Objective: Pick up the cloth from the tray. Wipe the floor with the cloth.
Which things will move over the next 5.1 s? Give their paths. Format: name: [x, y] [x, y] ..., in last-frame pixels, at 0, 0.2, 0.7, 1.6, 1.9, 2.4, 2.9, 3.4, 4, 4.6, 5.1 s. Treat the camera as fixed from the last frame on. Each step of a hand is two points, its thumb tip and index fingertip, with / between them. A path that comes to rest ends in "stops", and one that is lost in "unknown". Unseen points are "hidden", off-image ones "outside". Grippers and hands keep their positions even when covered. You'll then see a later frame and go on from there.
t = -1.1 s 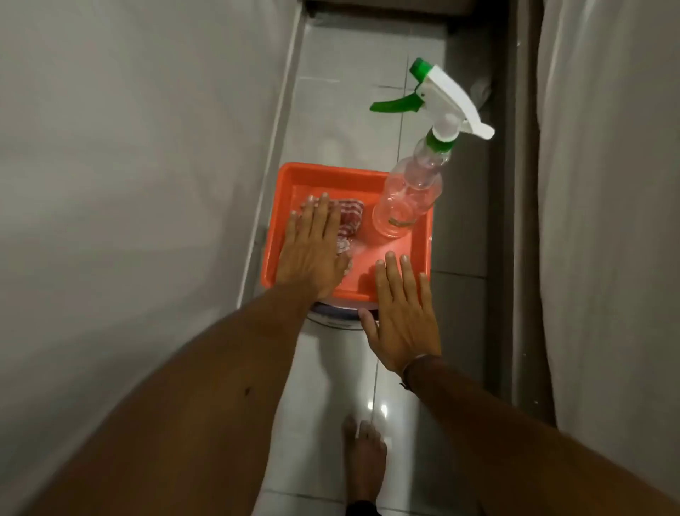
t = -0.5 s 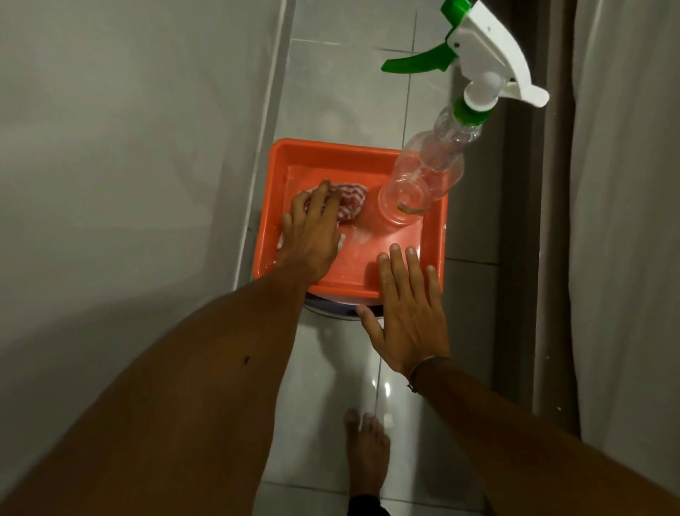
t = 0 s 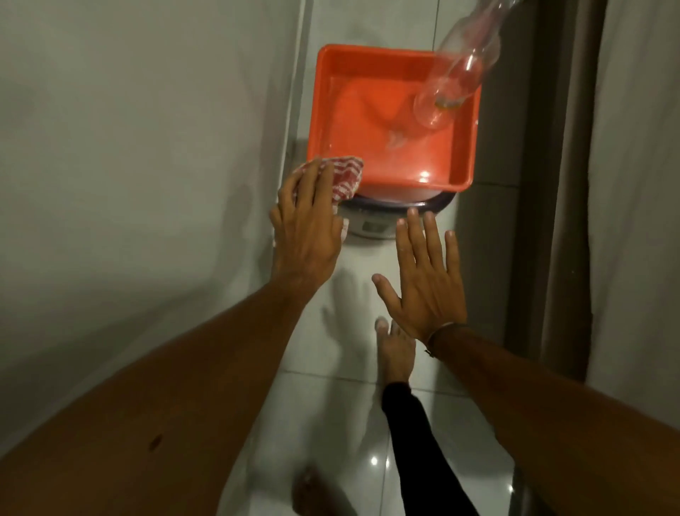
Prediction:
red and white checked cloth: [329, 191] [306, 290] [314, 335] [300, 319] [297, 326] [288, 396] [293, 350] [285, 422] [295, 336] [291, 371] [293, 360]
left hand: [338, 230]/[319, 178] [313, 325]/[295, 281] [326, 359]/[312, 326] [307, 317]/[297, 296] [306, 329]/[298, 307] [294, 404]/[285, 382] [300, 355]/[292, 332] [294, 430]/[284, 404] [303, 342]/[292, 317] [300, 368]/[291, 347] [307, 366]/[293, 343]
right hand: [379, 273]/[408, 225] [362, 341]/[393, 299] [345, 381]/[369, 349] [349, 354]/[363, 329] [346, 354]/[363, 331] [339, 357]/[361, 335] stops

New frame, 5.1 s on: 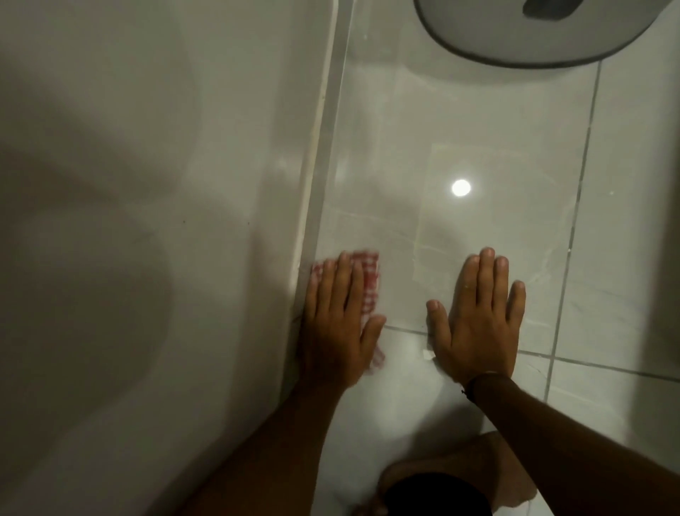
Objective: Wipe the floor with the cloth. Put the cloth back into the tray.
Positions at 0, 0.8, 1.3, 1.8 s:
red and white checked cloth: [353, 298] [387, 181] hidden outside
left hand: [378, 310]/[352, 268] [384, 173]/[366, 149] unknown
right hand: [438, 300]/[483, 259] [531, 264]/[588, 202] unknown

